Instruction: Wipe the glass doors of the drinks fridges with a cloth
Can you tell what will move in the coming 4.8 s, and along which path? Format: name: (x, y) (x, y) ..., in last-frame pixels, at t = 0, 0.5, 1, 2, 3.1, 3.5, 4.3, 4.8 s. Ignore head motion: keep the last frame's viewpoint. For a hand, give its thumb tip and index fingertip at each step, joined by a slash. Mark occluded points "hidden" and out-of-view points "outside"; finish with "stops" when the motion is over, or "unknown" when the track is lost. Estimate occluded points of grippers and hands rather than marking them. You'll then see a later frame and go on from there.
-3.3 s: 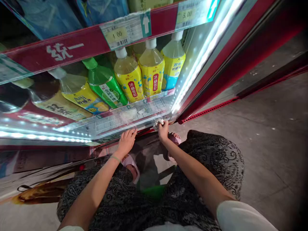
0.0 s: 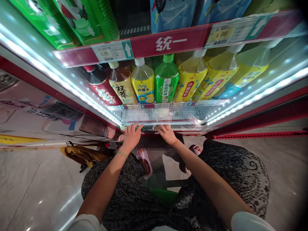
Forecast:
white cleaning cloth: (156, 128) (148, 128) (142, 129) (116, 119) (105, 108) (100, 110) (119, 112) (149, 86)
left hand: (139, 132)/(142, 125) (126, 130)/(127, 124) (124, 132)/(128, 124) (101, 133)/(101, 124) (99, 133)/(97, 125) (98, 132)/(95, 124) (105, 131)/(105, 123) (118, 116)/(114, 108)
right hand: (160, 131)/(154, 129) (151, 131)/(144, 130) (142, 131)/(136, 130) (126, 124)/(113, 124) (118, 115)/(102, 115) (112, 115)/(98, 115) (130, 115)/(112, 117) (149, 104)/(131, 102)

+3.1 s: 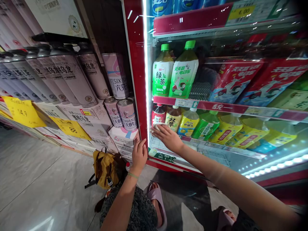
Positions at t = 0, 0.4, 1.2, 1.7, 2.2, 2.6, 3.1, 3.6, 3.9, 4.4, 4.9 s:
white cleaning cloth: (155, 129) (151, 129) (166, 136) (197, 124) (200, 136) (222, 139) (247, 135) (228, 141) (260, 139) (254, 139) outside
left hand: (144, 146)/(146, 140) (143, 145)/(145, 139) (147, 147)/(150, 140) (168, 138)/(171, 131) (180, 137)/(184, 130) (190, 136)/(196, 129) (203, 138)/(209, 131) (204, 139)/(208, 130) (203, 139)/(205, 130) (210, 142)/(221, 137) (228, 140)/(246, 137)
right hand: (162, 138)/(151, 133) (159, 136)/(149, 133) (173, 140)/(161, 137) (192, 137)/(182, 131) (203, 143)/(192, 138) (215, 145)/(206, 140) (233, 144)/(230, 135) (226, 150)/(217, 144) (242, 146)/(240, 137) (242, 147)/(235, 139) (271, 149)/(276, 139)

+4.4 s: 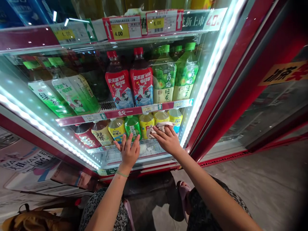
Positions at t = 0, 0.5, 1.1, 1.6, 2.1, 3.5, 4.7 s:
white cleaning cloth: (162, 128) (186, 123) (179, 123) (187, 112) (172, 113) (130, 119) (69, 121)
left hand: (137, 143)/(139, 137) (145, 137)/(151, 131) (148, 135)/(155, 129) (148, 135)/(156, 128) (114, 131)/(111, 121) unknown
right hand: (158, 137)/(150, 133) (173, 131)/(171, 124) (172, 131)/(169, 125) (174, 121)/(173, 112) (162, 122)/(160, 112) (135, 129)/(122, 128) (80, 132)/(59, 130)

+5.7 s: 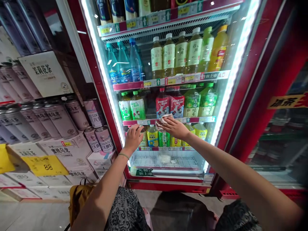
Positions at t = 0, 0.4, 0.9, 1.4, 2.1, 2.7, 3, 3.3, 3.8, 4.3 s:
white cleaning cloth: (164, 122) (197, 121) (210, 121) (186, 120) (180, 119) (184, 132) (202, 127) (213, 123) (212, 127) (175, 130)
left hand: (142, 133)/(143, 127) (159, 133)/(162, 126) (163, 136)/(166, 126) (160, 136)/(164, 125) (162, 136)/(163, 125) (165, 139)/(163, 125) stops
right hand: (167, 129)/(159, 126) (196, 130)/(190, 124) (199, 128)/(199, 119) (183, 128)/(177, 121) (177, 130)/(173, 122) (183, 139)/(176, 133) (193, 133)/(191, 124) (202, 131)/(204, 121) (202, 131)/(207, 122) (174, 139)/(167, 134)

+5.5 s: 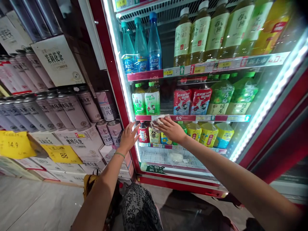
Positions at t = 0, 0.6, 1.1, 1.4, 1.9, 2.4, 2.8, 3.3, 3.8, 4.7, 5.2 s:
white cleaning cloth: (159, 123) (149, 130) (160, 124) (161, 128) (162, 128) (175, 125) (194, 127) (178, 138) (165, 143) (147, 146) (142, 150)
left hand: (139, 134)/(140, 125) (132, 139)/(134, 130) (141, 138)/(143, 129) (142, 138)/(143, 129) (146, 137)/(147, 128) (156, 137)/(158, 127) (168, 138)/(170, 127) (161, 141)/(161, 132) (151, 147)/(149, 137) (137, 147)/(138, 140) (132, 148)/(134, 141)
right hand: (162, 132)/(153, 127) (151, 138)/(143, 138) (162, 127)/(156, 126) (163, 137)/(158, 134) (164, 137)/(161, 136) (177, 135)/(173, 134) (198, 135)/(190, 130) (182, 146)/(174, 142) (167, 150)/(160, 146) (150, 153)/(144, 152) (145, 155)/(139, 154)

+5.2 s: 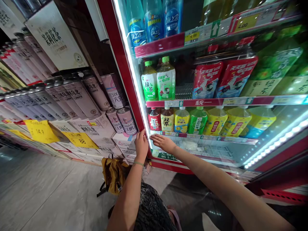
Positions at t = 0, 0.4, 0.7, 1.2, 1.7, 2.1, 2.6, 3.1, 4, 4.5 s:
white cleaning cloth: (153, 137) (160, 134) (167, 135) (184, 138) (199, 128) (200, 120) (185, 105) (152, 117) (165, 126) (196, 118)
left hand: (143, 136)/(145, 129) (146, 136)/(148, 130) (150, 137)/(152, 130) (160, 140)/(165, 133) (162, 140)/(166, 133) (167, 138)/(172, 131) (158, 137)/(161, 129) (150, 136)/(151, 128) (148, 135)/(149, 128) (163, 133)/(165, 124)
right hand: (156, 143)/(151, 141) (164, 143)/(159, 140) (171, 143)/(164, 140) (188, 145)/(180, 142) (201, 138)/(192, 133) (202, 131)/(194, 124) (180, 120)/(178, 109) (158, 125)/(148, 119) (171, 132)/(160, 127) (197, 130)/(189, 124)

